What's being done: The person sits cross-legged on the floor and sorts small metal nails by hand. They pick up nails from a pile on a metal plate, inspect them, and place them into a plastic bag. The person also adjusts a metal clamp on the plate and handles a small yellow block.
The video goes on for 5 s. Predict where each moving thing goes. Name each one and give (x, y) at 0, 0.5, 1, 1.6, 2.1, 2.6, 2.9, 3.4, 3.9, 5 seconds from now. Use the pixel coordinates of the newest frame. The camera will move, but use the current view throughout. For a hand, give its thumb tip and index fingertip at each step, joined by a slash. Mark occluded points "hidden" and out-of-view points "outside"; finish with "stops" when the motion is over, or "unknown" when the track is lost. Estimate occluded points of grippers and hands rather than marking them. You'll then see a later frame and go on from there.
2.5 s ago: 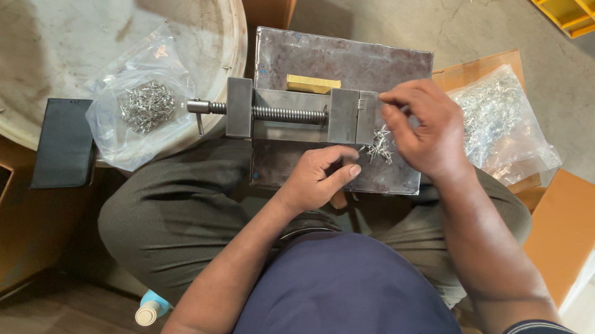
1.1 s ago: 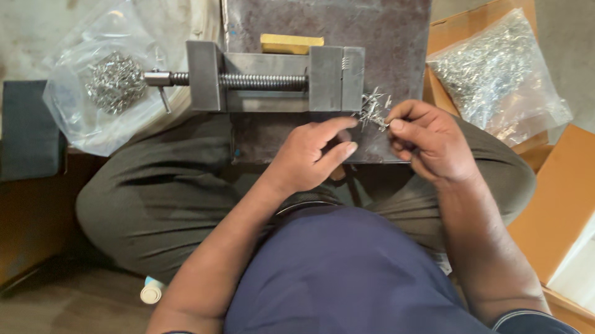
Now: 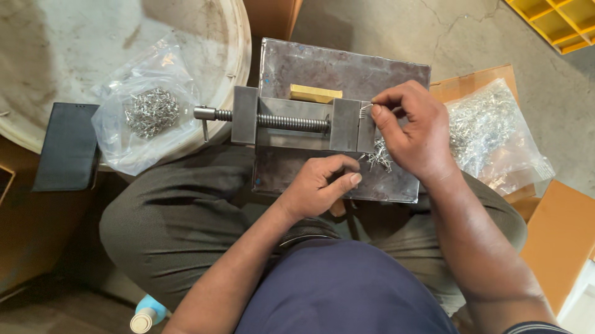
small silver nail: hidden hidden hidden hidden hidden (379, 158) (383, 160) (367, 169) (364, 174) (382, 140)
right hand: (378, 107)/(381, 102) (375, 108)/(377, 104) (399, 111)/(397, 108) (399, 156)/(401, 152) (383, 167)/(386, 159) (385, 161)/(387, 157) (388, 161)/(387, 157) (377, 169)/(374, 167) (375, 173)/(367, 167) (389, 141)/(392, 138)

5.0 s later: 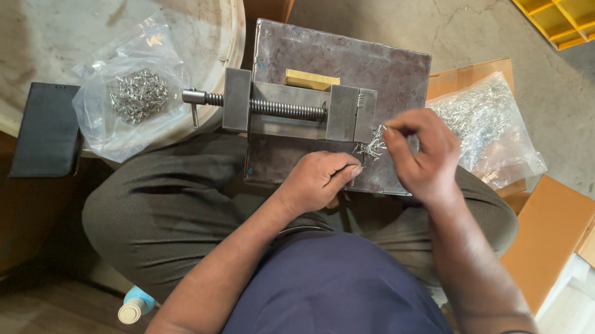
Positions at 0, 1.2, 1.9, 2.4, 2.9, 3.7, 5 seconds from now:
small silver nail: (383, 128) (362, 165) (364, 166) (363, 171) (362, 169) (361, 177) (372, 130)
left hand: (357, 169)/(357, 170) (358, 168)/(356, 167) (361, 176)/(367, 158) (361, 177)/(361, 172) (359, 171)/(353, 168) (358, 176)/(353, 171) (357, 183)/(357, 165)
right hand: (390, 130)/(393, 127) (359, 161)/(362, 155) (369, 162)/(362, 158) (366, 162)/(360, 162) (365, 172)/(358, 170) (363, 178)/(358, 175) (384, 133)/(389, 128)

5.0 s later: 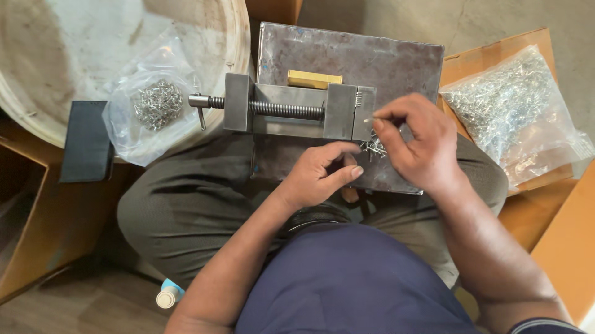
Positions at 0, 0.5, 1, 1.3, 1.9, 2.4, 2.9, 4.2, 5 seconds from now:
small silver nail: (368, 120) (357, 106) hidden hidden hidden hidden hidden hidden hidden
small silver nail: hidden hidden hidden hidden (385, 153) (368, 170) (359, 168) hidden hidden
left hand: (358, 172)/(359, 155) (356, 174)/(359, 163) (351, 170)/(353, 164) (359, 174)/(353, 170) (362, 176)/(355, 169) (362, 172)/(360, 169) (355, 170)/(355, 175) (355, 177)/(352, 172) (360, 177)/(362, 160)
right hand: (380, 121)/(384, 116) (366, 106)/(369, 102) (392, 111)/(392, 106) (397, 152)/(396, 144) (391, 154)/(393, 150) (378, 169)/(374, 171) (365, 173)/(367, 168) (400, 138)/(400, 133) (391, 164)/(388, 162)

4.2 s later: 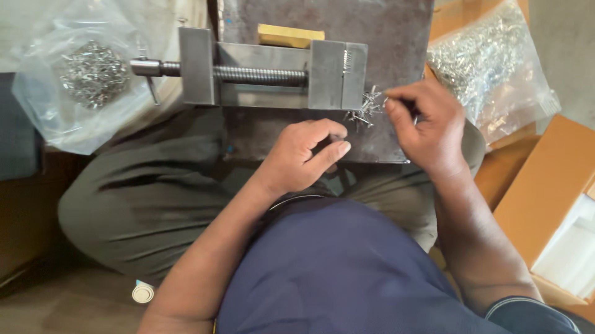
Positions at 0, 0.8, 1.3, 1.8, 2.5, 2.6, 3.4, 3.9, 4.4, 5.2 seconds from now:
small silver nail: hidden (367, 127) (350, 136) (370, 82) (352, 75) hidden hidden hidden hidden hidden
small silver nail: hidden hidden hidden hidden hidden hidden (344, 127) (344, 127) (346, 135) (361, 124)
left hand: (343, 148)/(340, 142) (349, 148)/(350, 128) (346, 142)/(344, 141) (350, 150)/(349, 137) (347, 151)/(348, 137) (348, 150)/(348, 139) (339, 141)/(329, 143) (338, 136)/(334, 133) (341, 136)/(340, 124) (342, 134)/(339, 117)
right hand: (391, 101)/(392, 94) (380, 130)/(376, 127) (357, 141)/(357, 132) (374, 84)/(380, 78) (364, 78)/(365, 66) (373, 78)/(375, 70) (368, 127)/(369, 120) (353, 130)/(358, 129) (354, 141)/(353, 132) (362, 132)/(363, 123)

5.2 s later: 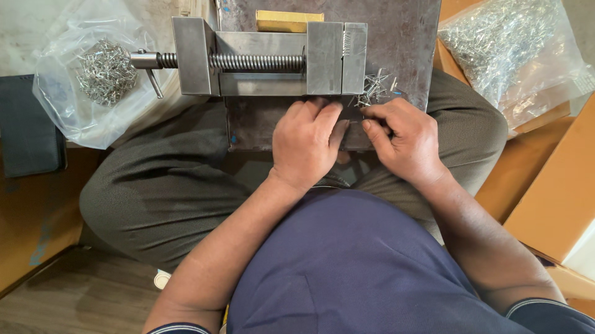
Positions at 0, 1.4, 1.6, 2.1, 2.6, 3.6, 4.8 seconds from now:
small silver nail: (362, 113) (362, 110) (375, 33) (348, 28) hidden hidden hidden
small silver nail: hidden hidden hidden hidden hidden (398, 87) (355, 130)
left hand: (344, 124)/(339, 106) (345, 131)/(345, 112) (344, 134)/(342, 116) (343, 132)/(342, 119) (340, 130)/(337, 114) (345, 132)/(339, 121) (353, 144)/(351, 128)
right hand: (366, 122)/(367, 112) (375, 111)/(376, 103) (391, 40)/(392, 35) (363, 32)/(366, 23) (378, 32)/(374, 19) (403, 89)/(407, 83) (368, 132)/(368, 127)

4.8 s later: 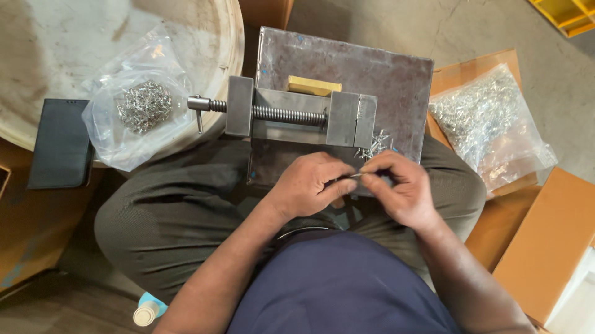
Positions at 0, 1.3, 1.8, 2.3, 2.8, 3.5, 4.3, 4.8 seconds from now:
small silver nail: hidden hidden hidden hidden hidden hidden (376, 155) (367, 164)
right hand: (367, 177)/(367, 173) (403, 128)/(404, 121) (394, 145)/(398, 136) (388, 146)/(392, 135) (392, 154)/(395, 147) (376, 155)/(380, 140) (380, 155)/(383, 152) (372, 163)/(374, 158)

